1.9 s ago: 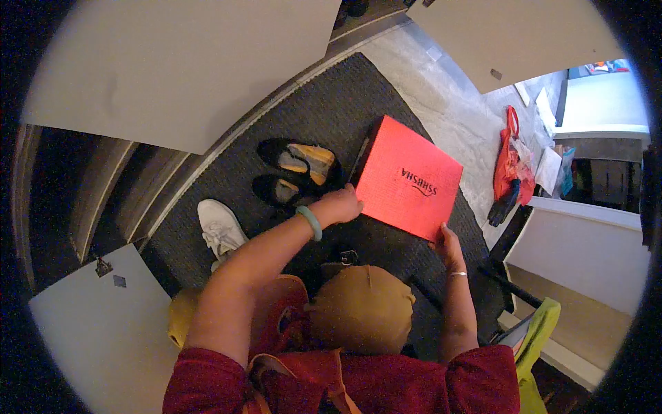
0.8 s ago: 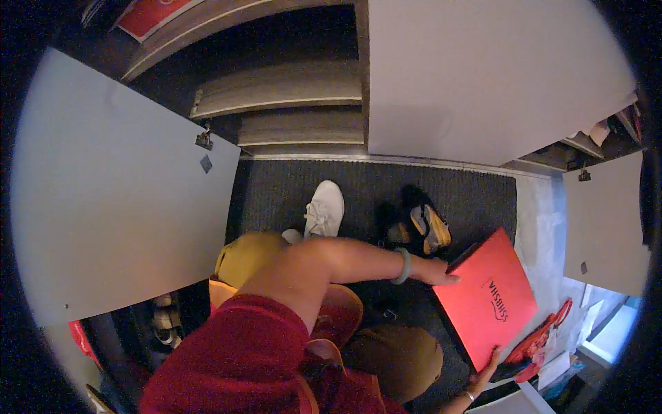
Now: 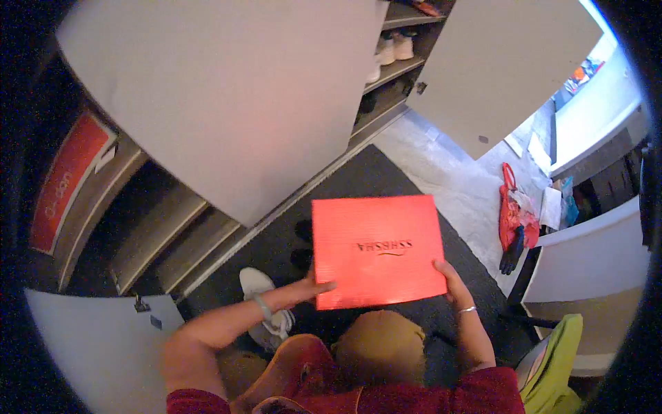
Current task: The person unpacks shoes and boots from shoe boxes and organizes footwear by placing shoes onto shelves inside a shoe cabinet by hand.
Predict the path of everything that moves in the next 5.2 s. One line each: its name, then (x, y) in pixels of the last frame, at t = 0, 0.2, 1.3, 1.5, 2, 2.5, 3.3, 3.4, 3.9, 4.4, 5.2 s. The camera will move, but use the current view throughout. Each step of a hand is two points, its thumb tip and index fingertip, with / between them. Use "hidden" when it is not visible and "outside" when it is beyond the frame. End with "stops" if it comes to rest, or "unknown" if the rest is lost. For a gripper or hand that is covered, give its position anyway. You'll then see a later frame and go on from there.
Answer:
red SSHBSHA shoe box: (376, 250) (434, 244) (422, 245) stops
dark gray and teal cloth: hidden hidden hidden hidden hidden (122, 392) (197, 241) (205, 238) hidden hidden (247, 218)
left hand: (334, 285)/(329, 267) (395, 267)/(384, 246) (177, 193)/(171, 62) unknown
right hand: (436, 261)/(426, 258) (477, 265)/(467, 262) (194, 74)/(176, 14) unknown

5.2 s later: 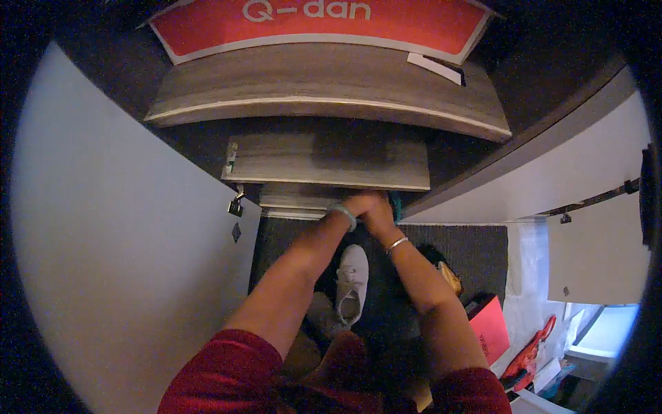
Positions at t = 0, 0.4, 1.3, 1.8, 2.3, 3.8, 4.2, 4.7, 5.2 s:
red SSHBSHA shoe box: (488, 329) (488, 329) (488, 329) (488, 329) (488, 329) (488, 329) (482, 339) (487, 337) (485, 305)
dark gray and teal cloth: (393, 205) (398, 290) hidden hidden (325, 147) hidden hidden hidden hidden
left hand: (380, 195)/(381, 184) (392, 225)/(396, 214) unknown
right hand: (361, 208)/(360, 197) (424, 251)/(411, 239) (384, 99)/(394, 90) (339, 98)/(348, 89) (257, 158)/(256, 145) (476, 350)/(477, 344) (488, 367)/(477, 361) (496, 367)/(487, 361) (513, 338)/(502, 333)

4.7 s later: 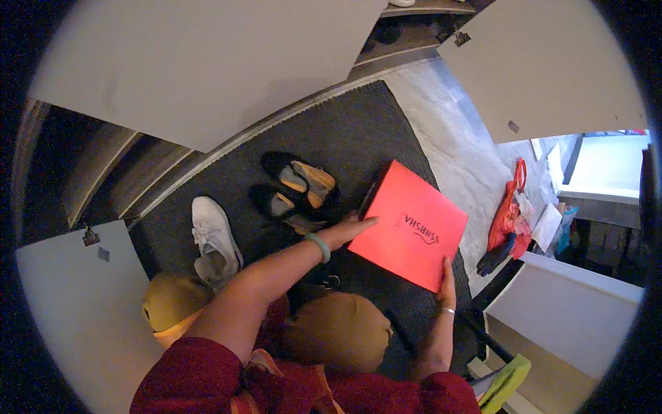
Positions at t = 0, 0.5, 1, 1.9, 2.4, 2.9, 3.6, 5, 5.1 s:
red SSHBSHA shoe box: (410, 226) (317, 204) (178, 260) (122, 209) (106, 210) (105, 192) stops
black strap shoe with tan insole: (301, 179) (301, 179) (301, 179) (301, 179) (301, 179) (301, 179) (301, 179) (239, 185) (221, 191)
black strap shoe with tan insole: (287, 209) (287, 209) (287, 209) (287, 209) (287, 209) (287, 209) (287, 209) (189, 204) (176, 206)
left hand: (378, 223)/(371, 212) (253, 236)/(255, 218) (154, 284)/(177, 278) (111, 234)/(123, 231) (107, 215)/(113, 210) (98, 182)/(98, 175) (187, 182)/(179, 172) (194, 275)/(192, 259) (185, 272)/(183, 257)
right hand: (453, 257)/(440, 250) (426, 228)/(411, 221) (255, 245)/(262, 230) (161, 149)/(169, 150) (152, 180)/(160, 182) (138, 133)/(143, 142) (227, 179)/(234, 174) (249, 226)/(251, 213) (236, 231)/(233, 214)

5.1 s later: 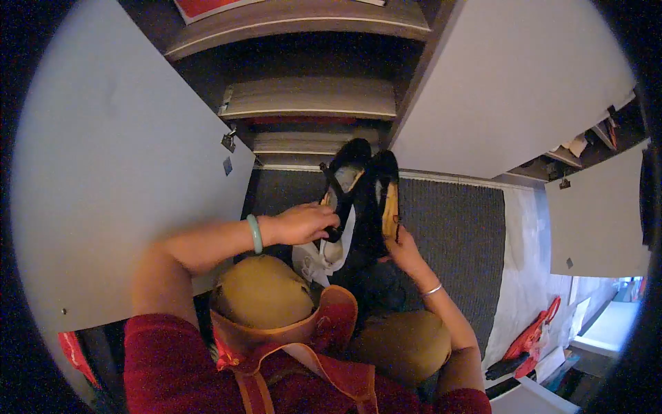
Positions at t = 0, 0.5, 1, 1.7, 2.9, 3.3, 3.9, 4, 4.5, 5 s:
black strap shoe with tan insole: (385, 202) (376, 156) (356, 135) (365, 137) hidden (365, 138) stops
black strap shoe with tan insole: (342, 186) (328, 164) (319, 162) (320, 160) (352, 127) hidden hidden hidden hidden hidden
left hand: (328, 239)/(336, 227) (321, 214)/(327, 202) (318, 205)/(321, 193) (316, 201)/(320, 189) (363, 144)/(366, 126) (346, 188)/(354, 168) (321, 250)/(328, 238) (324, 252)/(325, 249) (313, 256)/(322, 248) (301, 35)/(260, 0)
right hand: (385, 237)/(385, 224) (376, 172)/(370, 170) (361, 128)/(360, 130) (366, 141)/(364, 142) (368, 123)/(359, 124) (361, 184)/(354, 186) (342, 260)/(348, 249) (342, 261)/(345, 249) (345, 265)/(347, 255) (334, 73)/(330, 51)

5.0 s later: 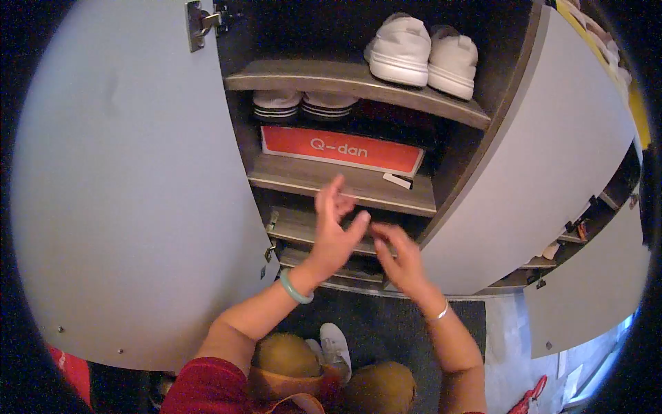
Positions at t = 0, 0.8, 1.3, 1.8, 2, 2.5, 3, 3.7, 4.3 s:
white sneaker with black-striped sole: (277, 105) (292, 142) (336, 288) (431, 326) (412, 329) stops
white sneaker with black-striped sole: (329, 106) (351, 154) (412, 306) (460, 327) (443, 339) stops
red Q-dan shoe box: (340, 150) (340, 150) (340, 150) (340, 150) (340, 150) (344, 146) (345, 155) (347, 171) (340, 171)
left hand: (364, 218)/(340, 180) (295, 192)/(290, 163) (353, 377)/(370, 375) (437, 360)/(453, 349) (431, 304)/(440, 286) (338, 158)/(325, 128) (327, 134)/(321, 120) (334, 188)/(326, 195) (327, 227)/(321, 233)
right hand: (379, 244)/(377, 228) (358, 204)/(350, 173) (435, 371)/(436, 364) (455, 363)/(462, 350) (442, 337)/(444, 320) (388, 161)/(381, 137) (395, 144)/(394, 133) (438, 154)/(422, 145) (454, 149)/(434, 137)

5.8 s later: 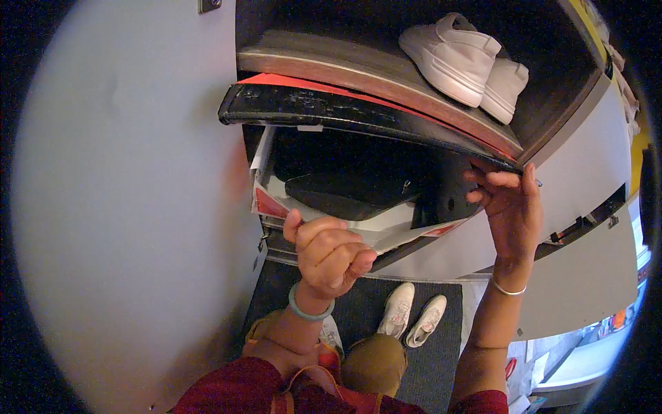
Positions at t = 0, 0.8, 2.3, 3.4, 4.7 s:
red Q-dan shoe box: (367, 171) (363, 173) (369, 176) (438, 337) (453, 369)
left hand: (379, 250)/(361, 252) (378, 245)/(363, 250) (260, 211)/(248, 193) (405, 337)/(401, 290) (469, 344)/(476, 329)
right hand: (535, 163)/(490, 171) (531, 168)/(484, 178) (469, 243)/(465, 223) (483, 375)/(486, 357) (503, 366)/(502, 363)

